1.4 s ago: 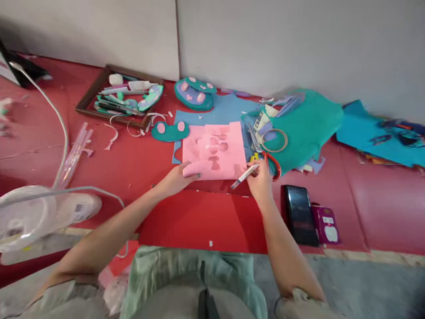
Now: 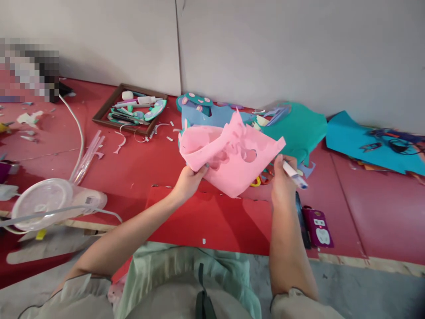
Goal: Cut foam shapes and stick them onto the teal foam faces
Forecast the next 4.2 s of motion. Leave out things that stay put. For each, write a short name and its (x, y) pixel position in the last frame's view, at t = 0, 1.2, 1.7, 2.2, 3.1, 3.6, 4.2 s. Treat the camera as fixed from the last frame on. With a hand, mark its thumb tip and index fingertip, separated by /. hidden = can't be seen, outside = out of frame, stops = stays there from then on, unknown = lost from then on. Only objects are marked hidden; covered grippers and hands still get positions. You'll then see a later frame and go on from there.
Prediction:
pink foam sheet with cut-out holes: (229, 156) (203, 155) (210, 162) (218, 168) (208, 169) stops
white marker pen: hidden (263, 171) (234, 178) (265, 170) (219, 181) stops
teal foam face with two pink dots: (171, 138) (171, 138) (171, 138) (171, 138) (177, 150) (159, 108) (186, 109)
left hand: (209, 166)/(209, 166) (183, 155)/(183, 150) unknown

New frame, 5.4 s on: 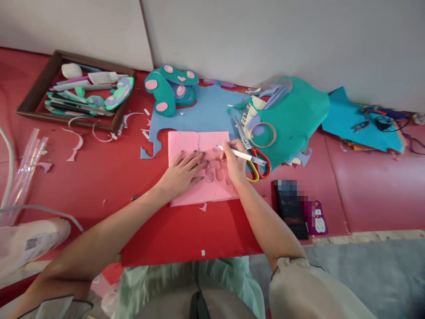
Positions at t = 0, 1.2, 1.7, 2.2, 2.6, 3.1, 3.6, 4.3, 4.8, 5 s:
white marker pen: (242, 155) (231, 144) (226, 151) (227, 150) (225, 151) (223, 152) (221, 152) (222, 152) stops
right hand: (223, 141)/(226, 150) (217, 137)/(220, 150) (207, 146)/(214, 155) (209, 146)/(215, 154) (209, 146)/(214, 154) (205, 147)/(210, 155) (203, 148)/(209, 157) (205, 147)/(209, 155) (206, 148)/(213, 157) (208, 148)/(214, 157)

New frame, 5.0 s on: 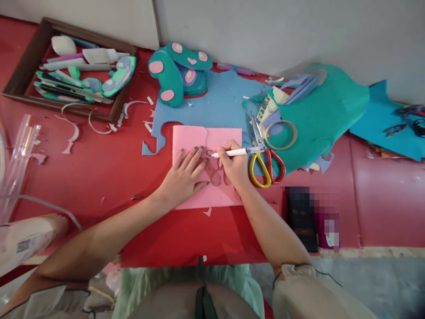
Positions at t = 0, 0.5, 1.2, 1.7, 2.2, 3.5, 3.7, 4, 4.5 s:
white marker pen: (237, 152) (242, 151) (244, 152) (239, 154) (240, 153) (246, 154) stops
right hand: (218, 147)/(224, 158) (224, 146)/(228, 156) (225, 144)/(230, 155) (220, 146)/(222, 156) (222, 146)/(226, 158) (228, 142)/(233, 155) (228, 143)/(234, 156) (229, 146)/(233, 157) (228, 146)/(233, 157)

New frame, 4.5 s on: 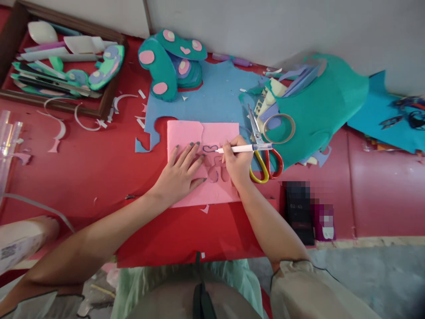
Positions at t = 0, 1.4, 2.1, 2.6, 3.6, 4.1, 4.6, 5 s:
white marker pen: (243, 148) (238, 153) (244, 146) (257, 150) (211, 98) (214, 92) stops
scissors with red and yellow handles: (259, 141) (259, 141) (259, 141) (259, 141) (259, 141) (259, 141) (253, 142) (270, 142)
left hand: (205, 178)/(203, 157) (204, 179)/(203, 159) (204, 178)/(202, 156) (202, 177)/(202, 156) (200, 175)/(202, 159) (198, 173)/(201, 159) (194, 171)/(198, 162) (191, 161)/(197, 153)
right hand: (224, 142)/(229, 153) (223, 140)/(227, 152) (237, 138)/(229, 128) (244, 140)/(240, 117) (213, 106)/(213, 100) (264, 138)/(264, 140) (252, 161)/(262, 139) (265, 155)/(274, 143)

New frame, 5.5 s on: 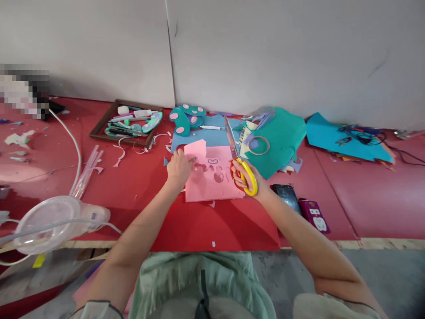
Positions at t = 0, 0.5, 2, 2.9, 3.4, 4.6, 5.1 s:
pink foam sheet with cut-out holes: (211, 172) (214, 166) (218, 155) (223, 157) (224, 158) (223, 157) (221, 161)
scissors with red and yellow handles: (238, 160) (234, 167) (226, 178) (228, 179) (229, 176) (228, 177) (237, 177)
left hand: (193, 159)/(186, 156) (197, 153)/(194, 154) (196, 144)/(193, 148) (199, 146)/(196, 150) (202, 148)/(199, 152) (202, 145)/(198, 149) (194, 147)/(191, 150)
right hand: (232, 161)/(231, 165) (238, 170)/(224, 175) (225, 177)/(219, 190) (235, 178)/(214, 187) (233, 174)/(220, 191) (226, 177)/(224, 192) (241, 174)/(225, 188)

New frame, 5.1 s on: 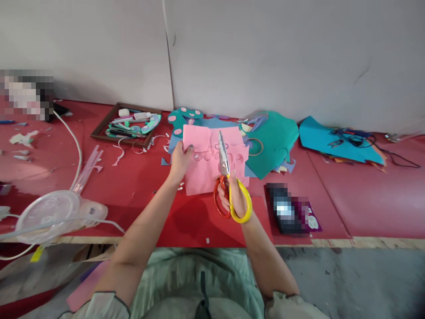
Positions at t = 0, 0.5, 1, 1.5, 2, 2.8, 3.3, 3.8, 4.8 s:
pink foam sheet with cut-out holes: (214, 159) (206, 174) stops
scissors with red and yellow handles: (227, 174) (231, 160) (229, 160) (231, 159) (234, 159) (226, 159) (218, 161) (220, 161) (223, 159)
small pink foam piece with drawn outline: hidden hidden (214, 166) (216, 165) (207, 146) (203, 112) (198, 109) (207, 111) (211, 112)
left hand: (190, 148)/(187, 150) (193, 161)/(194, 153) (207, 165)/(207, 165) (212, 168)/(214, 165) (207, 154)/(203, 155) (203, 127)/(199, 127) (204, 121)/(201, 123) (215, 127)/(210, 130) (219, 131)/(213, 132)
right hand: (232, 170)/(218, 185) (229, 156)/(222, 170) (227, 157)/(220, 165) (229, 156)/(221, 165) (227, 158)/(224, 168) (218, 160)/(218, 160) (208, 163)/(210, 160) (211, 162)/(211, 160) (215, 162)/(213, 162)

